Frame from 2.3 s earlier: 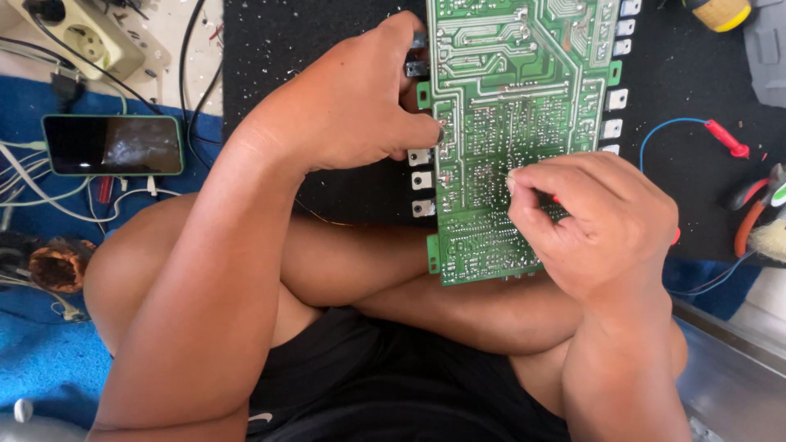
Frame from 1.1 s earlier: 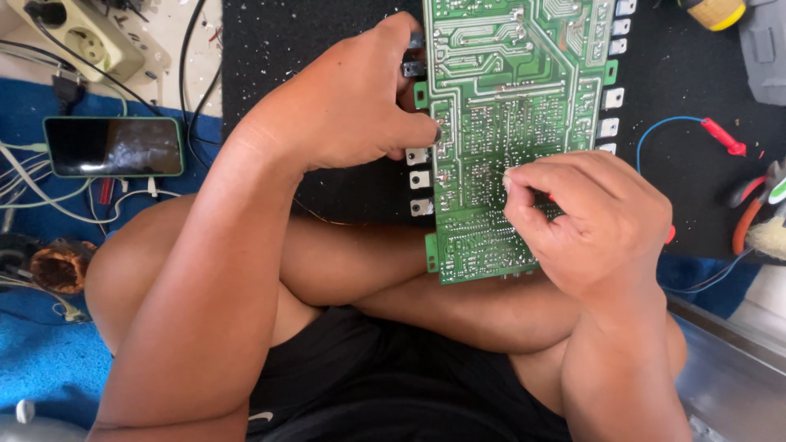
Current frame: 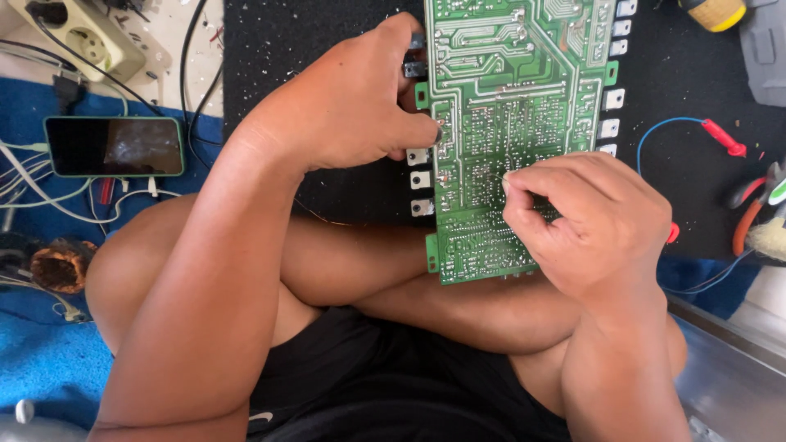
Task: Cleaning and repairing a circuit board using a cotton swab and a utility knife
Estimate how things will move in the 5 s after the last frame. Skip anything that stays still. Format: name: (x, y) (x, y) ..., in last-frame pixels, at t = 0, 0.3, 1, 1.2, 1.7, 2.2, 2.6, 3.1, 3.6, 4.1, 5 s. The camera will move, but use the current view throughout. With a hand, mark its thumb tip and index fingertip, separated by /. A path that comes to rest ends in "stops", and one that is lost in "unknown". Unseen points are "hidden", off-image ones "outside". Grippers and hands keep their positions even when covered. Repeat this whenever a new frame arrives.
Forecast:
red utility knife: (673, 232) (672, 233) (670, 236) (671, 233) (668, 239) (666, 235) (668, 237) (670, 233) (667, 239) (668, 237) (569, 205)

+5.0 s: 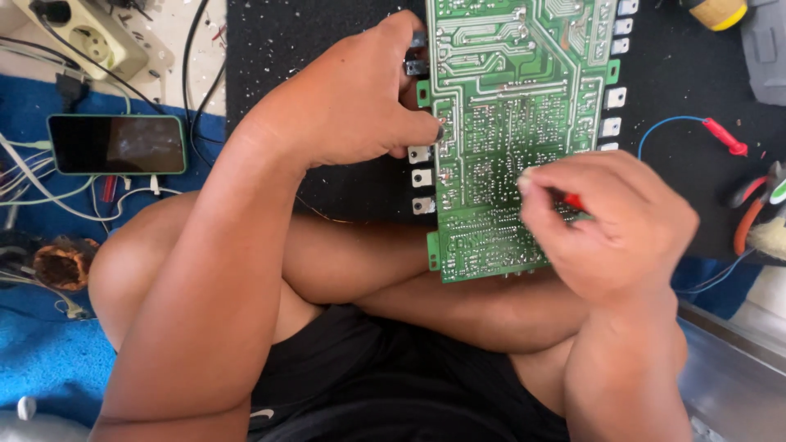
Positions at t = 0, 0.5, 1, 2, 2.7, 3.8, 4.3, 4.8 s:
green circuit board: (518, 106) (518, 124) (520, 115) (508, 95) (508, 95) (522, 88) (521, 95) (497, 58)
red utility knife: (575, 201) (637, 199) (625, 294) (533, 267) (553, 246) (669, 269) (687, 257) (681, 218)
left hand: (425, 130)/(431, 66) (427, 138)/(431, 69) (428, 95)/(395, 35) (472, 169)/(518, 85) (464, 126)/(475, 46) (433, 1)/outside (399, 26)/outside (375, 18)/outside
right hand: (536, 182)/(538, 171) (590, 156)/(610, 162) (622, 166)/(632, 169) (531, 200)/(538, 182) (554, 191)/(558, 176) (663, 195)/(655, 195) (701, 177)/(691, 174) (689, 137)/(683, 137)

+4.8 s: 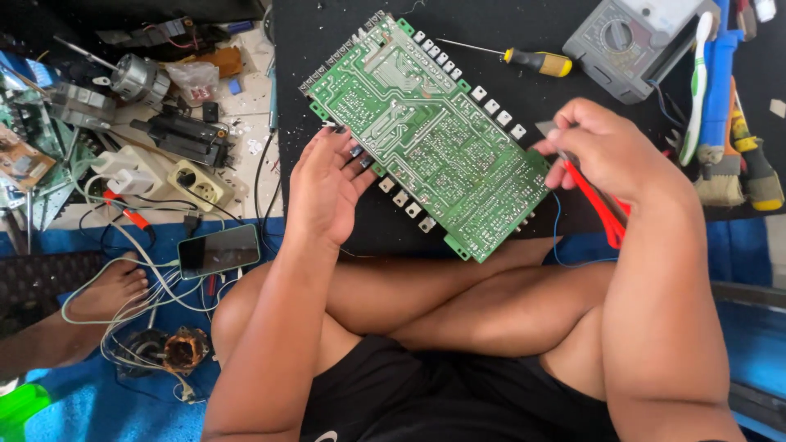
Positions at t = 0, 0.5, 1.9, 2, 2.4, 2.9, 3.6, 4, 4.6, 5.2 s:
green circuit board: (426, 138) (445, 139) (420, 150) (420, 150) (420, 150) (420, 150) (415, 155) (412, 153) (407, 149) (402, 145)
red utility knife: (589, 190) (599, 202) (524, 224) (505, 222) (524, 265) (543, 244) (520, 230) (511, 232) stops
left hand: (338, 139)/(338, 124) (374, 150)/(369, 132) (455, 219)/(462, 186) (454, 224)/(462, 208) (445, 192)/(450, 186) (408, 162)/(409, 161) (417, 168)/(403, 116) stops
right hand: (559, 139)/(559, 140) (579, 162)/(581, 159) (497, 225)/(497, 211) (482, 234)/(483, 225) (494, 254)/(481, 197) (481, 209)/(484, 181) (465, 204)/(472, 192) (462, 197)/(465, 189) stops

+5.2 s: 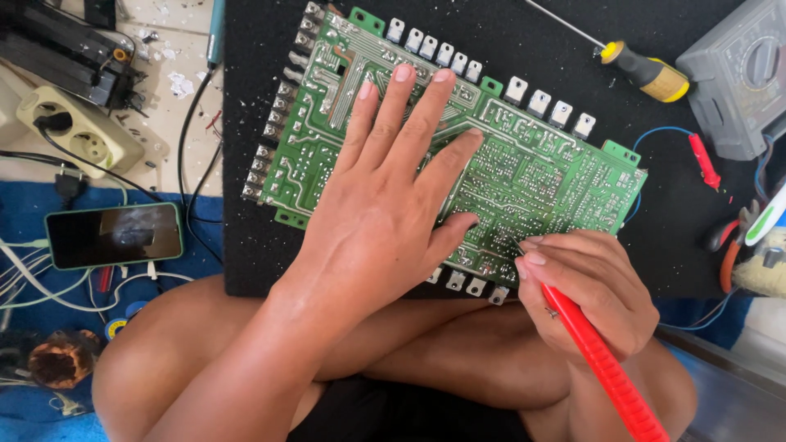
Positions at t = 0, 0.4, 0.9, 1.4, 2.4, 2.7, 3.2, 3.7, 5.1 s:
green circuit board: (445, 157) (442, 158) (475, 173) (504, 215) (462, 168) (458, 165) stops
red utility knife: (592, 346) (592, 349) (683, 328) (708, 333) (617, 326) (612, 322) (608, 323) (598, 328) (599, 327)
left hand: (470, 210)/(471, 129) (471, 214)/(468, 133) (409, 127)/(380, 64) (406, 163)/(315, 77) (489, 201)/(484, 111) (491, 203)/(482, 113) stops
right hand: (517, 254)/(533, 264) (515, 257)/(532, 267) (611, 242)/(657, 244) (639, 234)/(665, 233) (535, 241)/(556, 243) (532, 240)/(550, 244) (531, 239)/(547, 247) (528, 243)/(538, 248) (526, 243)/(539, 253)

